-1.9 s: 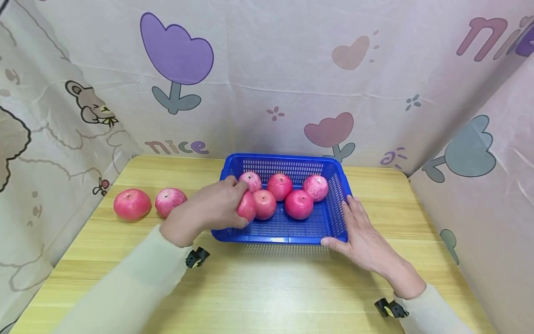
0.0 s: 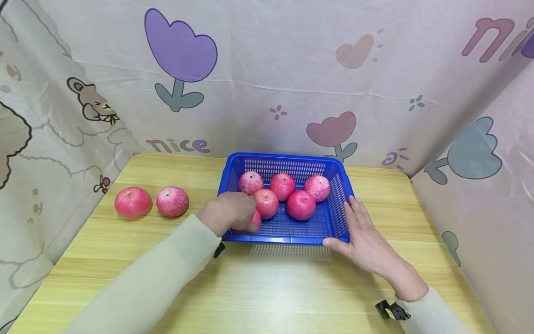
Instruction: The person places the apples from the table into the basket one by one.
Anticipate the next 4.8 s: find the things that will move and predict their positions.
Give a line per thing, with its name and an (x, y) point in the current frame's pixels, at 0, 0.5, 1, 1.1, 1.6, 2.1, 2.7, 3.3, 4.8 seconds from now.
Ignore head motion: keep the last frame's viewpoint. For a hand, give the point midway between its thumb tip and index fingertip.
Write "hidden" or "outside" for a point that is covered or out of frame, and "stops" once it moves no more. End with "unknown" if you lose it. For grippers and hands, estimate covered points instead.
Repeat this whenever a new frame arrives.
left hand: (245, 222) (245, 225) (246, 224) (245, 225) (245, 225) (244, 213) (236, 197) (188, 175) (128, 202)

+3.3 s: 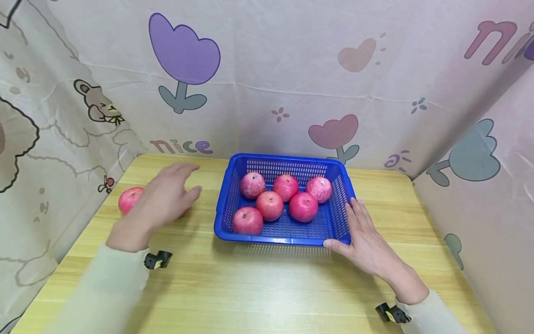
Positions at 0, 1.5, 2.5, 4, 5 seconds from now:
red apple: (132, 200) (141, 207) (143, 212) (206, 186) (285, 214)
left hand: (191, 176) (132, 202) (134, 209) (203, 185) (288, 214)

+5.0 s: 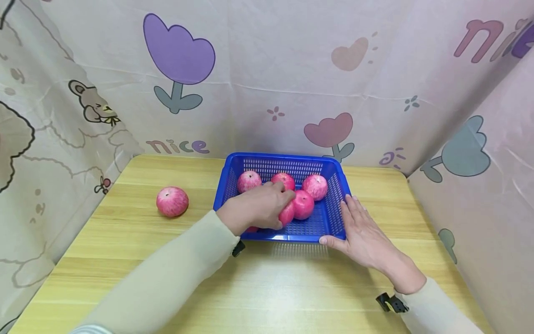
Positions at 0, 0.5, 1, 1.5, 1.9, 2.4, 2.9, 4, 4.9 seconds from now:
red apple: (281, 212) (286, 217) (288, 220) (289, 222) (286, 223) (286, 222) (286, 222) stops
left hand: (284, 211) (289, 219) (293, 219) (293, 219) (289, 221) (290, 221) (284, 222) (284, 222) (266, 201)

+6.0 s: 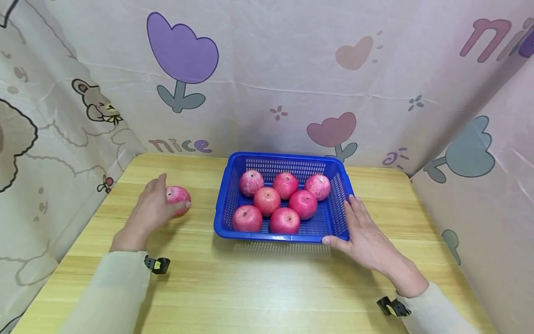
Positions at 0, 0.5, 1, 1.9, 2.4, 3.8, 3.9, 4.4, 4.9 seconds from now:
mottled pink apple: (176, 200) (176, 200) (177, 201) (198, 181) (259, 175) (327, 219) (327, 220) stops
left hand: (168, 188) (169, 195) (171, 195) (193, 178) (258, 175) (326, 218) (327, 219) (326, 223) (325, 223)

